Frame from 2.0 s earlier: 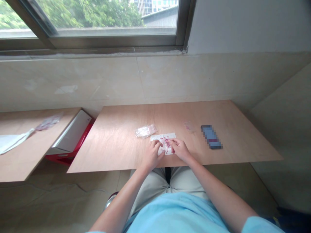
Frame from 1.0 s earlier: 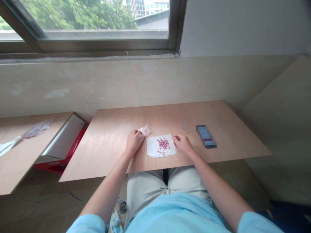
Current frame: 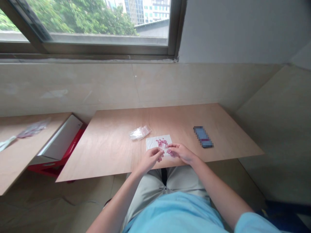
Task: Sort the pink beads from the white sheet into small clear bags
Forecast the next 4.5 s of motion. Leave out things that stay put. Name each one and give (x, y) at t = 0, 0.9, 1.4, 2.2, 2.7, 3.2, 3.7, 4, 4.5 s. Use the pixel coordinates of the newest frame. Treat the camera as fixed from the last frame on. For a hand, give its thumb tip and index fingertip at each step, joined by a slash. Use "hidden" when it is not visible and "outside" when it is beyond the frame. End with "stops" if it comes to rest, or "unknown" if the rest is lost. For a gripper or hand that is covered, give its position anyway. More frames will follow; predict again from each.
left hand: (163, 150)/(164, 155) (165, 153)/(164, 158) (167, 155)/(165, 159) (166, 153)/(165, 160) (164, 155)/(164, 160) (169, 160)/(165, 149) (169, 158)/(166, 150) (167, 155)/(165, 151) (166, 151)/(166, 152)
right hand: (169, 149)/(166, 148) (168, 147)/(167, 147) (163, 157)/(167, 159) (164, 155)/(166, 160) (165, 157)/(167, 162) (167, 155)/(169, 158) (167, 154)/(170, 158) (167, 152)/(170, 157) (166, 152)/(166, 154)

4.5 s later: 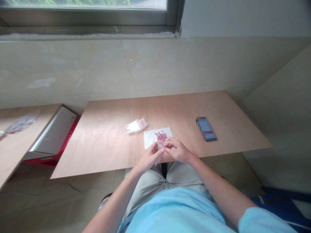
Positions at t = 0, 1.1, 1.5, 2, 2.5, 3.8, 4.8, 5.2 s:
left hand: (164, 148)/(165, 148) (168, 153)/(165, 143) (164, 148)/(167, 147) (163, 147)/(162, 150) (159, 143)/(163, 151) (152, 141)/(153, 136) (152, 141)/(157, 137) (151, 141)/(155, 130)
right hand: (165, 149)/(164, 151) (165, 146)/(164, 148) (164, 150)/(166, 151) (166, 146)/(167, 147) (167, 145)/(167, 147) (170, 140)/(169, 132) (164, 144)/(160, 132) (164, 144)/(162, 131)

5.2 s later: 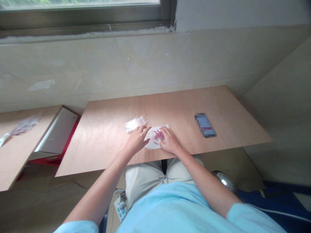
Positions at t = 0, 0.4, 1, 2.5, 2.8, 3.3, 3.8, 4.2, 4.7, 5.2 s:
small clear zip bag: hidden (155, 135) (157, 138) (154, 140) (154, 139) (155, 139) (157, 142) (156, 143) (132, 124) hidden
left hand: (149, 138)/(152, 128) (150, 141)/(143, 125) (149, 138)/(150, 139) (147, 138)/(149, 140) (147, 138)/(148, 139) (148, 138)/(147, 137) (162, 150)/(160, 143) (159, 148)/(158, 144) (134, 126)/(133, 123) (137, 129)/(138, 124)
right hand: (162, 141)/(159, 129) (162, 136)/(161, 135) (164, 137)/(163, 137) (160, 141)/(159, 139) (160, 141)/(158, 138) (161, 140)/(159, 136) (159, 144)/(161, 140) (160, 144)/(160, 138) (163, 139)/(162, 138) (163, 140)/(161, 141)

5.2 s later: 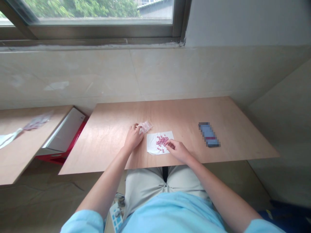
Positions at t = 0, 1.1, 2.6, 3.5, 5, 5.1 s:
left hand: (142, 133)/(143, 128) (161, 146)/(163, 138) (165, 177)/(175, 155) (161, 181)/(173, 157) (163, 148)/(171, 149) (160, 147)/(165, 144)
right hand: (167, 146)/(165, 147) (166, 148)/(161, 141) (164, 177)/(152, 156) (161, 180)/(151, 156) (162, 147)/(153, 154) (162, 147)/(154, 149)

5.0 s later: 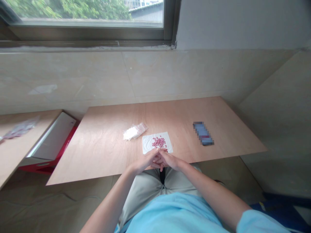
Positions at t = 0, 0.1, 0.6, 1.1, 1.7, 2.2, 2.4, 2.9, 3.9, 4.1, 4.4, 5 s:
small clear zip bag: hidden hidden hidden (132, 134) (144, 141) (155, 146) (155, 146) (156, 147) (155, 151) (156, 153) stops
left hand: (159, 150)/(167, 150) (156, 148)/(161, 145) (135, 142)/(135, 138) (132, 140)/(134, 136) (143, 141)/(142, 139) (153, 145)/(151, 139) (153, 146)/(153, 140) (151, 144)/(149, 135) (161, 157)/(160, 145) (160, 156)/(160, 147) (158, 155)/(157, 147) (158, 158)/(158, 147)
right hand: (158, 148)/(149, 157) (158, 148)/(150, 151) (161, 146)/(155, 151) (161, 146)/(156, 151) (158, 149)/(159, 145) (160, 149)/(159, 147) (159, 150)/(158, 147) (161, 147)/(159, 146) (160, 152)/(156, 148) (162, 152)/(156, 150) (161, 156)/(156, 156) (160, 156)/(156, 156)

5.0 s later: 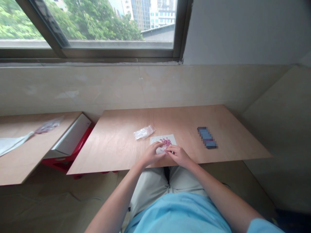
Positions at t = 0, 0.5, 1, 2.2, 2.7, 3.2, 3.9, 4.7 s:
left hand: (166, 153)/(166, 144) (161, 150)/(159, 143) (160, 150)/(159, 144) (161, 152)/(160, 148) (164, 152)/(164, 146) (165, 146)/(165, 144) (163, 145)/(165, 144) (166, 147)/(166, 145)
right hand: (168, 152)/(164, 152) (172, 151)/(168, 148) (172, 151)/(168, 147) (170, 151)/(169, 150) (172, 143)/(172, 143) (172, 147)/(170, 146) (168, 152)/(168, 153) (173, 142)/(172, 143)

